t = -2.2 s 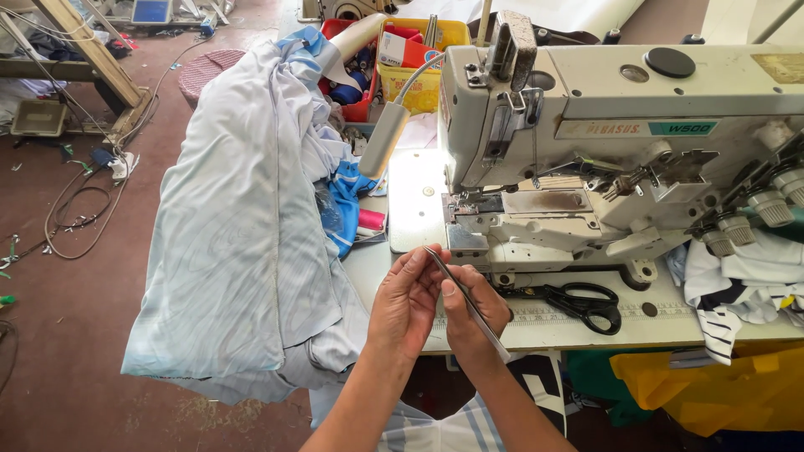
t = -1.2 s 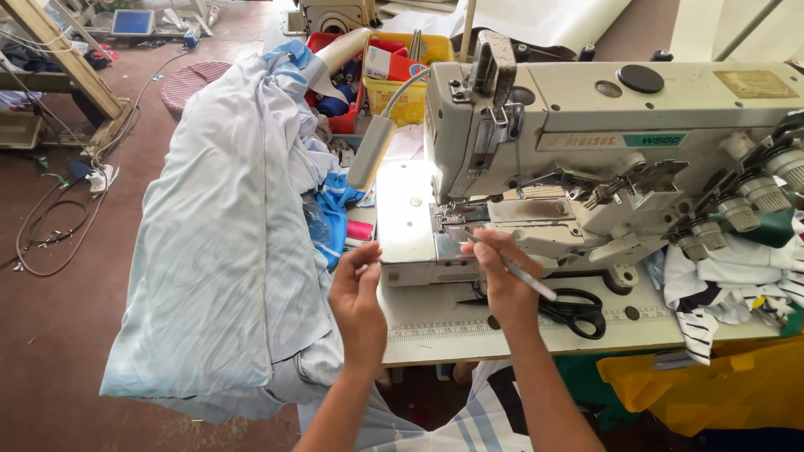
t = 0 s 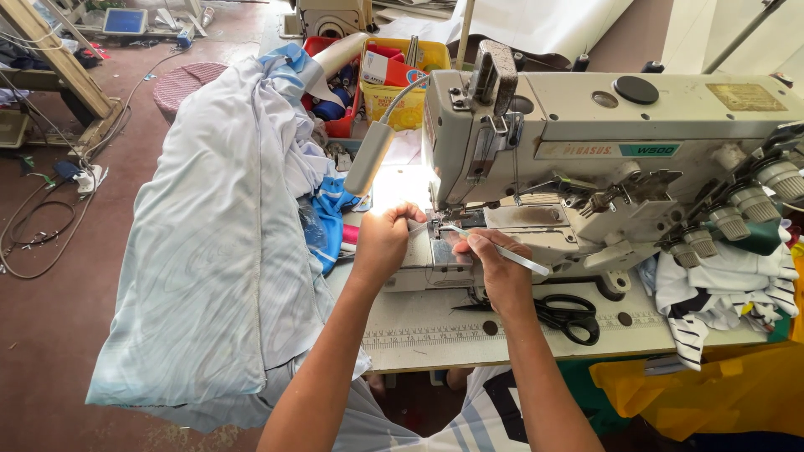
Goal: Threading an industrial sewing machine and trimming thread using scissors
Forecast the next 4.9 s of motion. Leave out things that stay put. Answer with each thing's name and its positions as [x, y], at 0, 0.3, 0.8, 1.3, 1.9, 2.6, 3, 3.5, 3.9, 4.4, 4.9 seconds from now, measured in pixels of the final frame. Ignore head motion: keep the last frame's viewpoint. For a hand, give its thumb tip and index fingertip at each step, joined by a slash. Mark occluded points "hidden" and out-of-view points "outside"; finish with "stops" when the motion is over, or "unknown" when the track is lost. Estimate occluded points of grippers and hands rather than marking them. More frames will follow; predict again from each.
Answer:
metal tweezers: [502, 251] [501, 250] [499, 250] [499, 251] [498, 251] [519, 288] [540, 310] [510, 278] [486, 272] [536, 296] [523, 285]
thin white sewing thread: [433, 223] [434, 223] [434, 224] [439, 224] [442, 224] [440, 219] [408, 251] [357, 251] [337, 249] [343, 260] [328, 259]
left hand: [398, 220]/[426, 222] [398, 218]/[426, 223] [399, 219]/[428, 224] [406, 222]/[437, 223] [410, 226]/[442, 222] [441, 224]/[434, 223] [408, 255]/[405, 249] [326, 237]/[324, 234] [303, 236]/[304, 232] [322, 251]/[325, 249] [320, 259]/[316, 257]
right hand: [469, 235]/[459, 243] [469, 235]/[459, 245] [468, 233]/[456, 244] [465, 234]/[454, 245] [466, 234]/[456, 244] [492, 260]/[483, 255] [521, 281]/[507, 267] [488, 286]/[482, 262] [469, 283]/[468, 270] [510, 305]/[508, 313] [510, 291]/[508, 299]

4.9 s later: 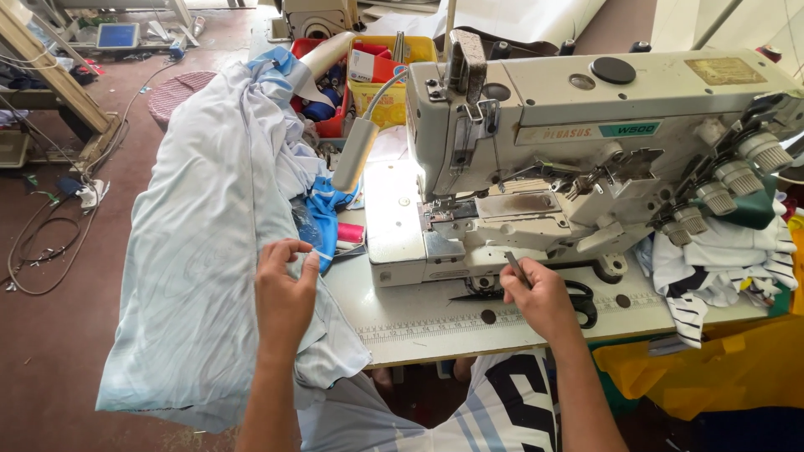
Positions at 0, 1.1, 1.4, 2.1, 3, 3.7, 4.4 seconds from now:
metal tweezers: [518, 270] [492, 253] [510, 256] [457, 301] [755, 269] [732, 221] hidden
left hand: [315, 255]/[312, 253] [336, 284]/[337, 279] [338, 289]/[339, 283] [440, 264]/[439, 280] [368, 200]/[354, 200] [382, 206]/[365, 183] [379, 209]/[367, 185]
right hand: [505, 277]/[503, 285] [472, 264]/[469, 253] [491, 261]/[490, 265] [443, 307]/[444, 311] [756, 268]/[787, 276] [721, 214]/[728, 214] [731, 228]/[717, 217]

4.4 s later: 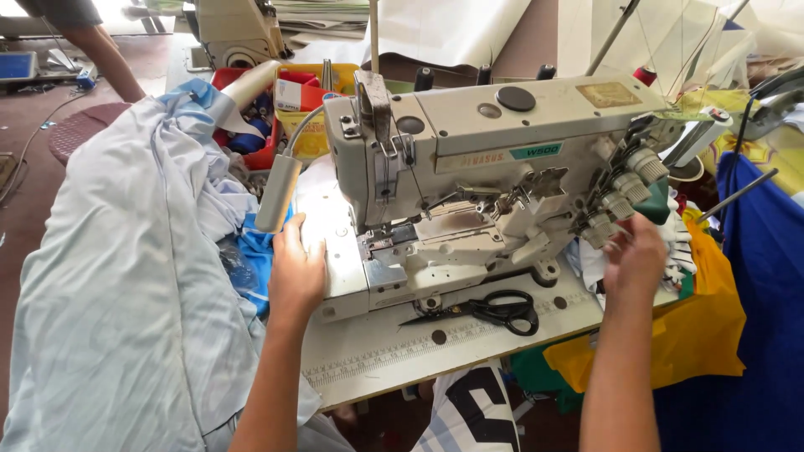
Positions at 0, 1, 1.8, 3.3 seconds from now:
black scissors: [479, 310] [479, 310] [485, 311] [358, 368]
thin white sewing thread: hidden hidden [304, 248] [307, 264]
left hand: [316, 241]/[303, 217] [309, 241]/[304, 213] [297, 257]/[287, 246] [298, 271]/[295, 291]
right hand: [637, 226]/[625, 217] [411, 233]/[445, 214] [529, 316]/[513, 302] [389, 380]/[377, 407]

